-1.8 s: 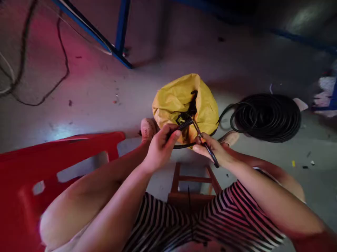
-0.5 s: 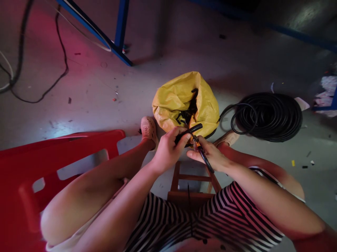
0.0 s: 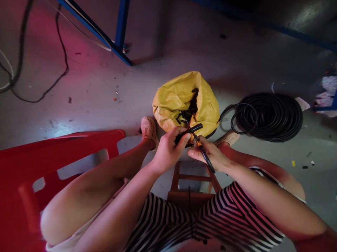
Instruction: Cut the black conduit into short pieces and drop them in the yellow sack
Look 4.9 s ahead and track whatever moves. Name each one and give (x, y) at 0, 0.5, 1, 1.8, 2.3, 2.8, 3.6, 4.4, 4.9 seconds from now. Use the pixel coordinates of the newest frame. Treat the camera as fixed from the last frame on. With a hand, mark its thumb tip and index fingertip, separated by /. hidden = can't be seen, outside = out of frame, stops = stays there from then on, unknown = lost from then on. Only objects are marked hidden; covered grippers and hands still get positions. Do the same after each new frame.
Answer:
black-handled scissors: (200, 147) (200, 148) (199, 149) (196, 144) (212, 128) (204, 141) (202, 144) stops
long black corrugated conduit: (184, 133) (186, 135) (187, 138) (178, 134) (191, 143) (185, 125) (188, 130) stops
left hand: (189, 134)/(188, 135) (190, 137)/(191, 139) (191, 141)/(191, 143) (183, 134)/(182, 137) (197, 147)/(195, 141) (183, 129)/(181, 132) (189, 133)/(187, 135) (187, 133)/(186, 132) (190, 134)/(190, 132)
right hand: (186, 153)/(191, 146) (186, 155)/(192, 148) (187, 153)/(193, 150) (185, 150)/(197, 154) (195, 137)/(201, 137) (193, 148)/(199, 146) (190, 149)/(194, 147) stops

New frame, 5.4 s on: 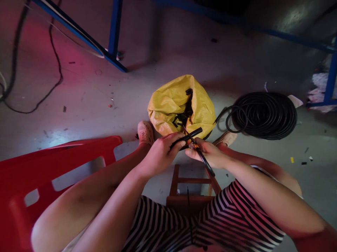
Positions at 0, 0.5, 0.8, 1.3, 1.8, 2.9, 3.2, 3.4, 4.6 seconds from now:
black-handled scissors: (197, 148) (192, 143) (192, 143) (191, 143) (195, 135) (202, 142) (202, 141) (203, 141) (198, 146)
long black corrugated conduit: (184, 139) (174, 133) (173, 133) (171, 133) (176, 137) (184, 129) (185, 130) (185, 130) (180, 132)
left hand: (185, 142)/(189, 138) (178, 136)/(179, 137) (177, 135)/(177, 139) (177, 134)/(176, 139) (183, 138)/(181, 135) (184, 137)/(184, 137) (184, 138)/(184, 138) (185, 138)/(184, 138) (184, 135)/(183, 134)
right hand: (184, 152)/(188, 149) (179, 148)/(190, 152) (179, 148)/(192, 153) (179, 148)/(193, 152) (183, 143)/(190, 145) (189, 148)/(199, 146) (190, 146)/(198, 145) (189, 147)/(197, 146) (187, 149)/(198, 153)

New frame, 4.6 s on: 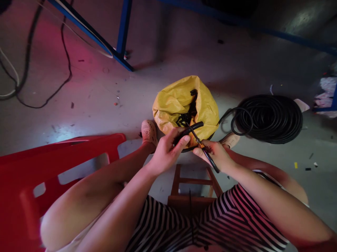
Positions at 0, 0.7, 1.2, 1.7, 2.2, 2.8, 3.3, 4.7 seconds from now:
black-handled scissors: (202, 147) (200, 150) (200, 148) (199, 147) (207, 139) (212, 135) (209, 138) (205, 142)
long black corrugated conduit: (184, 132) (187, 140) (182, 137) (180, 136) (189, 142) (188, 124) (188, 125) (190, 131)
left hand: (188, 136)/(188, 134) (189, 144)/(189, 146) (186, 140)/(187, 141) (185, 138)/(185, 140) (191, 147)/(193, 138) (185, 133)/(183, 140) (183, 133)/(183, 137) (187, 137)/(185, 142)
right hand: (191, 150)/(201, 155) (189, 152)/(197, 154) (187, 152)/(198, 156) (187, 152)/(200, 155) (190, 148)/(197, 143) (201, 136)/(206, 140) (196, 142)/(204, 143) (193, 147)/(200, 146)

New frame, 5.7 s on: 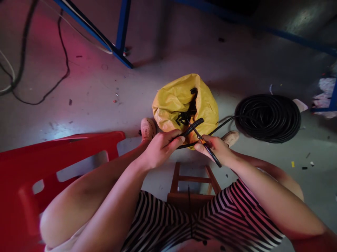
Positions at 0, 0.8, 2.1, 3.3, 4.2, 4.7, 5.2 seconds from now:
black-handled scissors: (204, 142) (201, 147) (198, 144) (200, 143) (201, 140) (219, 123) (238, 115)
long black corrugated conduit: (185, 133) (187, 136) (181, 135) (181, 134) (182, 137) (198, 139) (206, 134)
left hand: (183, 137)/(178, 146) (190, 139)/(188, 141) (186, 137)/(181, 144) (187, 137)/(186, 138) (189, 138)/(186, 139) (200, 151)/(199, 148) (199, 147)/(193, 158)
right hand: (191, 146)/(200, 149) (189, 151)/(195, 149) (186, 149)/(198, 151) (188, 150)/(198, 150) (189, 147)/(202, 146) (201, 130)/(204, 131) (219, 119)/(222, 122)

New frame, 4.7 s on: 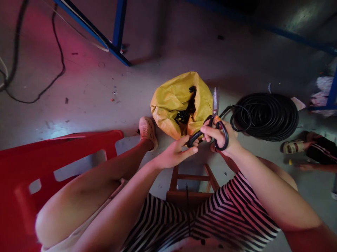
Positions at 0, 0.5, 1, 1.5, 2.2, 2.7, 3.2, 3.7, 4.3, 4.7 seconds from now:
black-handled scissors: (217, 121) (236, 113) (228, 115) (210, 132) (203, 137) (200, 140) (198, 143) (198, 146) (196, 144) (196, 143)
long black corrugated conduit: (196, 137) (204, 133) (195, 126) (183, 115) (185, 127) (184, 126) (182, 126) (185, 135) (180, 134) (179, 133)
left hand: (199, 149)/(197, 146) (197, 145)/(191, 156) (186, 136)/(186, 137) (172, 128)/(174, 127) (179, 135)/(180, 131) (179, 136)/(180, 133) (181, 130)/(179, 130) (186, 139)/(188, 138) (182, 137)/(183, 136) (181, 135)/(181, 135)
right hand: (199, 128)/(202, 129) (217, 117)/(220, 120) (213, 114)/(216, 120) (200, 136)/(200, 138) (192, 143)/(198, 143) unknown

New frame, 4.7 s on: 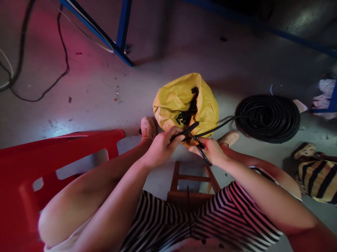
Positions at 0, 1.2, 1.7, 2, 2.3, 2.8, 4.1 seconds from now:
black-handled scissors: (199, 144) (201, 135) (222, 123) (209, 136) (207, 138) (206, 139) (204, 139)
long black corrugated conduit: (182, 134) (183, 139) (195, 131) (188, 125) (188, 128) stops
left hand: (183, 136)/(183, 136) (188, 140)/(186, 136) (190, 139)/(189, 140) (184, 133)/(184, 134) (185, 135)/(185, 135) (186, 135)/(186, 132) (188, 136)/(189, 132)
right hand: (186, 148)/(191, 147) (187, 145)/(196, 145) (207, 126)/(210, 130) (197, 139)/(202, 139) (196, 143)/(202, 141) (194, 144)/(202, 143) (195, 142)/(198, 144)

